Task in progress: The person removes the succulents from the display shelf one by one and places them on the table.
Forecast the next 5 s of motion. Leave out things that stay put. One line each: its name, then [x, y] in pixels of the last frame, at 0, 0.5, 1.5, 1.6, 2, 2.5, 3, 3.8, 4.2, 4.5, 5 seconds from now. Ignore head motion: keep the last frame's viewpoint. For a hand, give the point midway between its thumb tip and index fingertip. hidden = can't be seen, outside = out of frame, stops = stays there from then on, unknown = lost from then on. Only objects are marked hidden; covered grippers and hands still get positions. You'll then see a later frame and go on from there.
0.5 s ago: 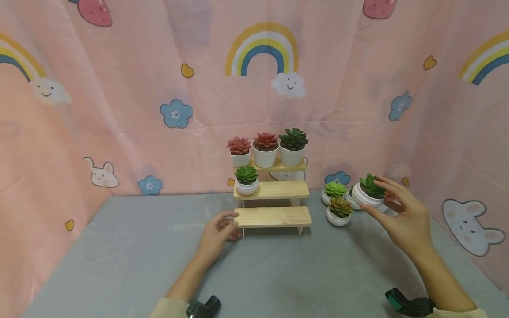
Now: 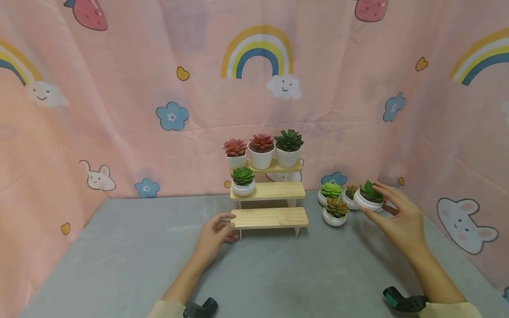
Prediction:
green succulent in low round white pot: [368, 197] [365, 205] [360, 216] [360, 216] [361, 214] [361, 216] stops
right hand: [372, 198] [370, 206] [364, 215] [363, 216] [366, 215] [366, 216] [367, 207] [322, 185] [288, 168] [269, 169] [257, 178]

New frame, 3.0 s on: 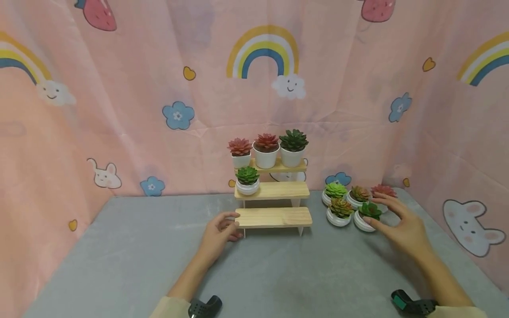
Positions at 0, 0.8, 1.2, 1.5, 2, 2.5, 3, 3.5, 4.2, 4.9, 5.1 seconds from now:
green succulent in low round white pot: [248, 181] [248, 181] [248, 181] [248, 181] [248, 181] [248, 181] [246, 183] [253, 186] [304, 196] [365, 187] [374, 187]
right hand: [371, 207] [327, 185] [293, 168] [274, 168] [262, 177] [252, 180] [249, 186] [254, 189] [309, 199] [369, 192] [377, 190]

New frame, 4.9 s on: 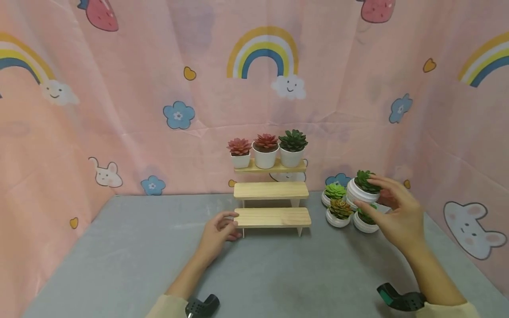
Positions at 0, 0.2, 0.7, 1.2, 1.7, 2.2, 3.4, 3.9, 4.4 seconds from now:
green succulent in low round white pot: [363, 188] [373, 188] [395, 190] [400, 199] [395, 208] [391, 214] [394, 219] stops
right hand: [368, 193] [377, 191] [398, 192] [406, 202] [403, 210] [397, 216] [400, 196] [349, 168] [304, 142]

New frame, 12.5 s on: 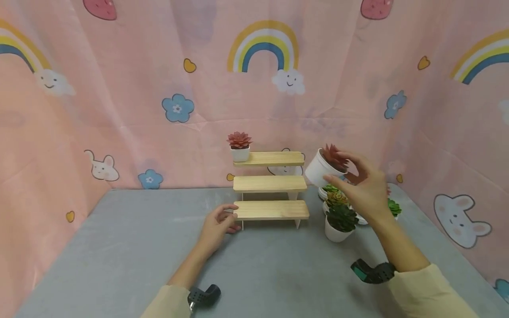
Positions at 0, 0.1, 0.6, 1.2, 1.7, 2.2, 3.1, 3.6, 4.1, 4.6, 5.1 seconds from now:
red succulent in tall round white pot: [327, 167] [339, 172] [378, 207] [379, 215] [373, 221] [368, 226] stops
right hand: [336, 166] [350, 172] [388, 210] [390, 218] [379, 224] [372, 227] [379, 214] [377, 197] [345, 168] [312, 139] [278, 137]

